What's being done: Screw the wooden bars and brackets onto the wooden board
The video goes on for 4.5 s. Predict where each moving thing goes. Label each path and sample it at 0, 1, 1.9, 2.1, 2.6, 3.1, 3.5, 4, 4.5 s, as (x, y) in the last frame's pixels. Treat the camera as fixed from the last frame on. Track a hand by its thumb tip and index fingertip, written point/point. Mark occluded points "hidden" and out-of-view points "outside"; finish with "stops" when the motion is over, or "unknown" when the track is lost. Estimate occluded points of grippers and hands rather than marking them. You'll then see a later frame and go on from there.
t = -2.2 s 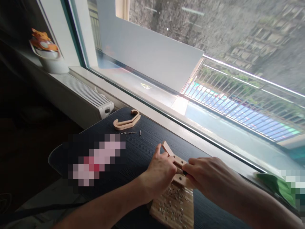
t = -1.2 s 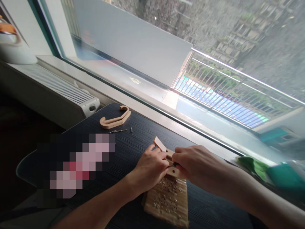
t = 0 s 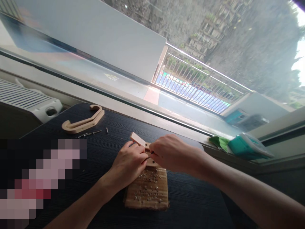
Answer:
small black-handled screwdriver: (150, 153) (153, 153) (159, 155) (156, 154) hidden hidden hidden hidden (154, 160)
left hand: (145, 158)/(146, 161) (147, 159)/(146, 163) (148, 159)/(146, 162) (148, 159)/(146, 163) (148, 159)/(146, 163) (148, 163)/(146, 165) (148, 160)/(146, 163) (147, 160)/(145, 162) (145, 162)/(144, 169)
right hand: (154, 154)/(159, 159) (158, 154)/(160, 158) (164, 157)/(164, 158) (160, 155)/(162, 159) (160, 158)/(157, 159) (156, 157)/(155, 158) (157, 158)/(157, 158) (155, 158)/(152, 156) (160, 159)/(155, 159)

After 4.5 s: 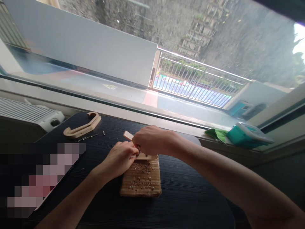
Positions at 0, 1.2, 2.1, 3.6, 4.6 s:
small black-handled screwdriver: (138, 149) hidden (136, 146) (146, 146) (170, 157)
left hand: (134, 154)/(134, 161) (138, 157)/(138, 158) (136, 154)/(137, 154) (138, 155)/(138, 156) (144, 154)/(143, 157)
right hand: (142, 148)/(139, 149) (140, 151)/(136, 150) (137, 148)/(135, 147) (149, 147)/(151, 150) (168, 158)/(161, 156)

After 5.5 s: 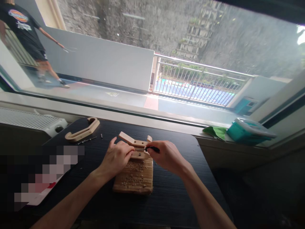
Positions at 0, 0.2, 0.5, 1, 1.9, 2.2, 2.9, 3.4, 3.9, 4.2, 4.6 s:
small black-handled screwdriver: (152, 149) (149, 146) (149, 146) (144, 145) (133, 146) (129, 145) stops
left hand: (133, 151)/(135, 152) (131, 149)/(133, 153) (133, 150)/(134, 153) (130, 150)/(134, 146) (131, 151)/(133, 153) (127, 152)/(129, 155) (126, 150)/(132, 149) (127, 150)/(134, 151) (126, 152)/(128, 157) (128, 151)/(131, 153) (129, 151)/(131, 155)
right hand: (150, 149)/(145, 149) (148, 146)/(143, 147) (148, 146)/(144, 147) (144, 146)/(141, 148) (135, 146)/(134, 151) (131, 145)/(132, 149) (132, 147)/(132, 149) (132, 147)/(132, 147) (132, 146)/(134, 149) (131, 147)/(133, 148) (132, 144)/(132, 147)

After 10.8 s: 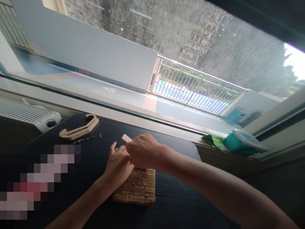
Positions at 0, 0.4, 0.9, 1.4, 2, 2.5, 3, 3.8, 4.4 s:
right hand: (133, 155)/(133, 155) (139, 155)/(138, 158) (141, 153)/(139, 154) (141, 151)/(142, 152) (138, 154)/(139, 153) (141, 150)/(144, 151) (142, 152)/(142, 155) (138, 153)/(137, 153) (137, 153)/(135, 152)

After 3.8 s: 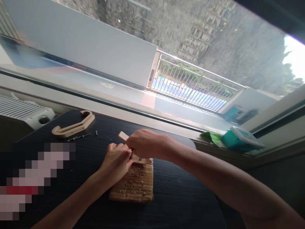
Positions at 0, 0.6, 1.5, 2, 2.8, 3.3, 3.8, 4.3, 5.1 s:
small black-handled screwdriver: (132, 152) (132, 152) (134, 149) (136, 144) (136, 144) (136, 150) (134, 151) (137, 147) (134, 152)

